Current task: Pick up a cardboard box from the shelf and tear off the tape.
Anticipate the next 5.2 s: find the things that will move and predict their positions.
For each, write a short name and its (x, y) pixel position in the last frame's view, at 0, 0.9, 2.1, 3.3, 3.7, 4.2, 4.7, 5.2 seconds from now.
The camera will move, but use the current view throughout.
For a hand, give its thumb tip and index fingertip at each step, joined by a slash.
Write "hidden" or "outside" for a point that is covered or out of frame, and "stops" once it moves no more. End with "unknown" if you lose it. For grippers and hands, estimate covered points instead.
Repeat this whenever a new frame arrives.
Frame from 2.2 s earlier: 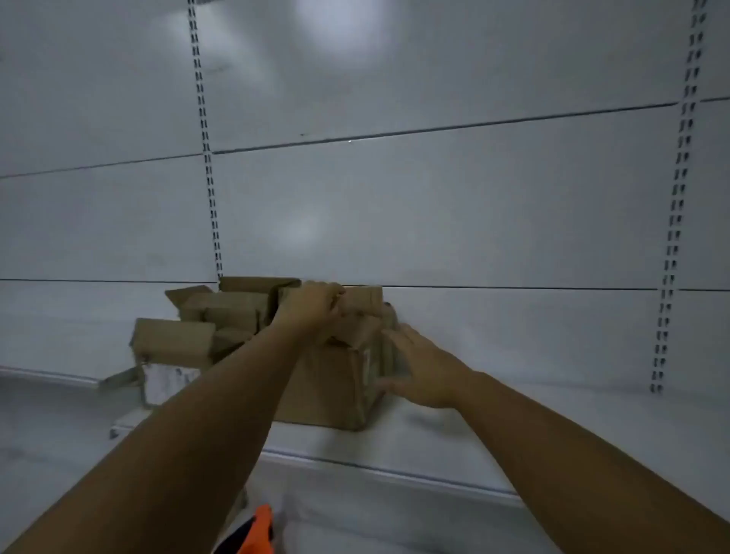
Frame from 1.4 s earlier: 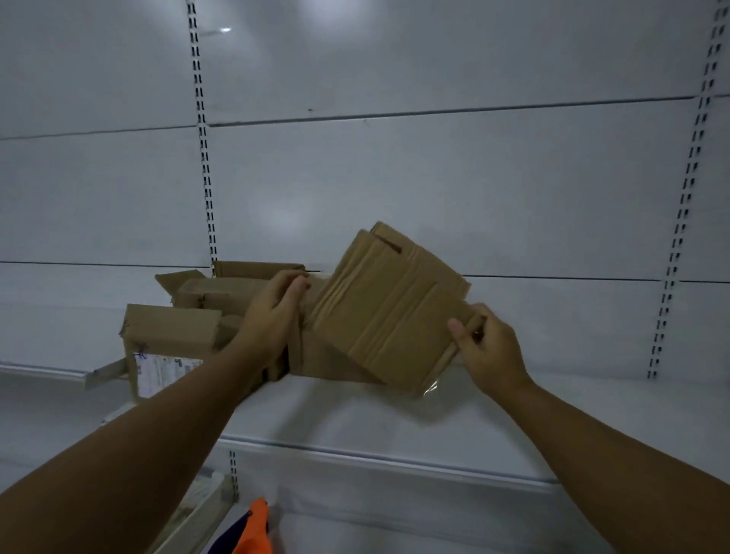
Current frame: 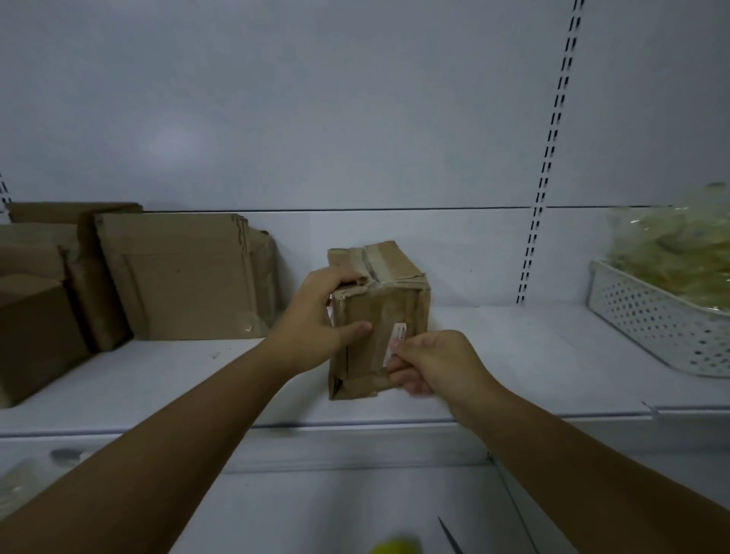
small cardboard box with barcode sticker: (379, 322) (381, 320) (378, 320) (371, 332) (380, 327) (385, 322) (387, 321) (395, 322)
crumpled strip of clear tape: (374, 272) (374, 272) (370, 270) (374, 266) (382, 257) (403, 268) (427, 267) (428, 281)
left hand: (370, 323)/(364, 275) (382, 336)/(369, 276) (374, 348)/(360, 258) (387, 240)/(384, 242) (401, 254)/(369, 198) (398, 329)/(403, 266) (398, 329)/(406, 266) (397, 328)/(421, 275)
right hand: (386, 339)/(386, 360) (387, 330)/(383, 337) (392, 265)/(392, 269) (339, 313)/(357, 283) (387, 269)/(381, 284) (415, 267)/(399, 277) (437, 259)/(432, 279) (455, 288)/(439, 238)

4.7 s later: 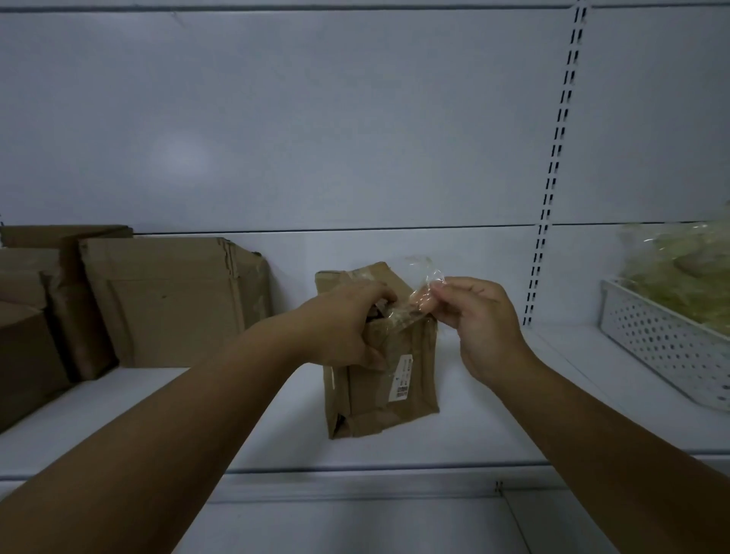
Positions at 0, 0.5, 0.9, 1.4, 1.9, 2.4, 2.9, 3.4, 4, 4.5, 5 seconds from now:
small cardboard box with barcode sticker: (379, 352) (387, 353) (409, 357) (414, 361) (414, 360) (423, 355) (421, 360) (421, 344) (411, 338) (423, 338) (421, 339)
crumpled strip of clear tape: (420, 295) (422, 310) (378, 290) (344, 293) (343, 296) (350, 293) (315, 291) (377, 298) (365, 295) (373, 297) (379, 288)
left hand: (390, 361)/(400, 291) (389, 360)/(415, 302) (368, 338)/(396, 294) (367, 356)/(343, 338) (349, 333)/(331, 333) (361, 352)/(362, 325) (292, 272)/(304, 270) (359, 277)/(372, 296) (343, 328)/(328, 321) (393, 306)/(391, 323) (392, 304)/(371, 318)
right hand: (431, 285)/(425, 309) (451, 317)/(434, 263) (425, 333)/(400, 299) (390, 338)/(391, 317) (389, 338)/(392, 320) (393, 337)/(397, 322) (398, 344)/(390, 325) (403, 310)/(406, 290) (405, 319)/(406, 306) (389, 322)/(404, 304) (401, 322)/(404, 306)

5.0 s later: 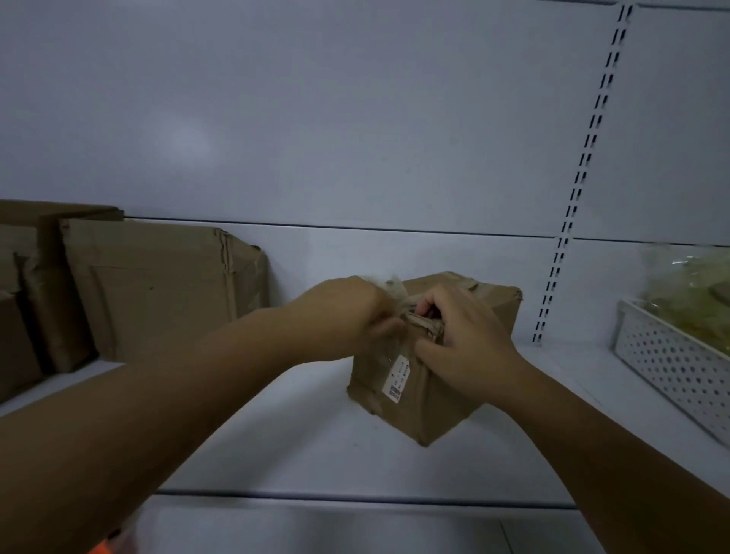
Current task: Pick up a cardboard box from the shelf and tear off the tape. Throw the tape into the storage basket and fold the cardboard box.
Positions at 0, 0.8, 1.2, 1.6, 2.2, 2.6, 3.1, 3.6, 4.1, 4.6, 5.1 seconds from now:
small cardboard box with barcode sticker: (431, 356) (436, 358) (432, 357) (429, 359) (423, 355) (421, 355) (427, 340) (415, 362) (423, 360) (431, 368) (553, 307)
crumpled strip of clear tape: (388, 297) (383, 294) (386, 289) (382, 294) (381, 296) (422, 264) (473, 244) (497, 282) (510, 351) (697, 295) outside
left hand: (402, 315)/(377, 329) (396, 325)/(385, 337) (391, 325)/(371, 334) (398, 350)/(365, 358) (374, 303)/(351, 302) (434, 236)/(415, 257) (412, 350)/(420, 255) (436, 275)/(428, 282) (464, 289)/(464, 285) (468, 282)/(467, 282) outside
right hand: (411, 336)/(415, 318) (411, 344)/(415, 316) (409, 341)/(417, 325) (403, 336)/(416, 324) (398, 329)/(417, 330) (404, 273)/(408, 269) (500, 226)/(478, 237) (502, 260)/(484, 289) (512, 361)/(528, 384) (718, 279)/(712, 306) outside

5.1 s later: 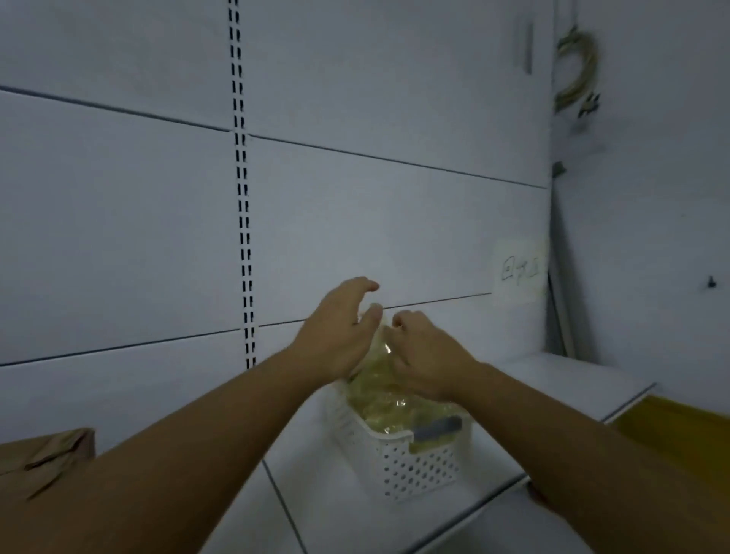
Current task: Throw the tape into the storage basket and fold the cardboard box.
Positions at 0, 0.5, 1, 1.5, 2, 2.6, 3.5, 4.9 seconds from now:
small cardboard box with barcode sticker: (40, 463) (40, 463) (40, 463) (40, 463) outside outside outside outside
crumpled strip of clear tape: (384, 337) (410, 374) (401, 389) hidden hidden hidden hidden hidden
left hand: (378, 300)/(381, 279) (399, 352)/(403, 340) (412, 362)/(404, 334) (345, 310)/(354, 308) outside/(28, 433) outside outside outside
right hand: (388, 347)/(387, 336) (429, 351)/(419, 351) (410, 375)/(400, 376) (400, 370)/(414, 344) (247, 358)/(244, 349) outside outside (181, 520)/(110, 553)

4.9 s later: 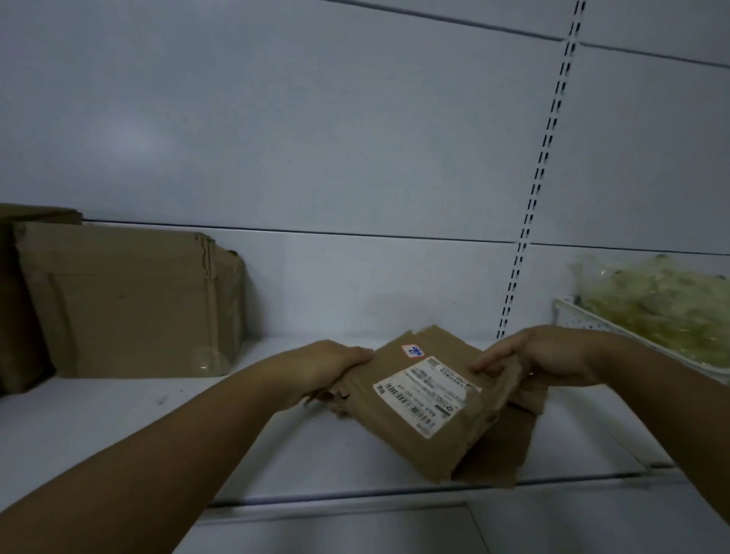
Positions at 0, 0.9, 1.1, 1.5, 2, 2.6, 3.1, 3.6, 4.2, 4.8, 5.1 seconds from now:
small cardboard box with barcode sticker: (439, 402) (476, 395) (468, 407) (483, 416) (514, 412) outside outside outside outside outside outside
left hand: (374, 350)/(369, 373) (437, 372)/(461, 349) (419, 400)/(449, 372) (383, 332)/(395, 349) (474, 377)/(452, 332) outside outside outside outside outside outside
right hand: (513, 368)/(471, 371) (483, 356)/(457, 356) (485, 385)/(466, 390) (419, 413)/(411, 389) (574, 442)/(674, 442) outside outside outside outside outside outside

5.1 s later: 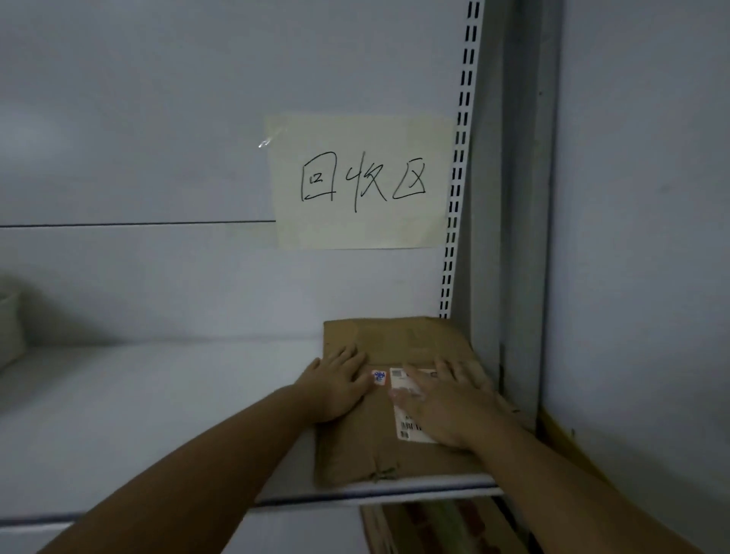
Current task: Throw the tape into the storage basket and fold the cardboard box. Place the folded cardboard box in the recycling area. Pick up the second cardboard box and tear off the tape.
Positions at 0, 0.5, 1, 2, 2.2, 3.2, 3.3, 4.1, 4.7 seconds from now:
small cardboard box with barcode sticker: (399, 400) (375, 421) hidden hidden hidden hidden hidden hidden hidden
left hand: (373, 371)/(363, 347) (156, 330)/(140, 344) unknown
right hand: (390, 388)/(404, 358) (295, 338)/(305, 330) unknown

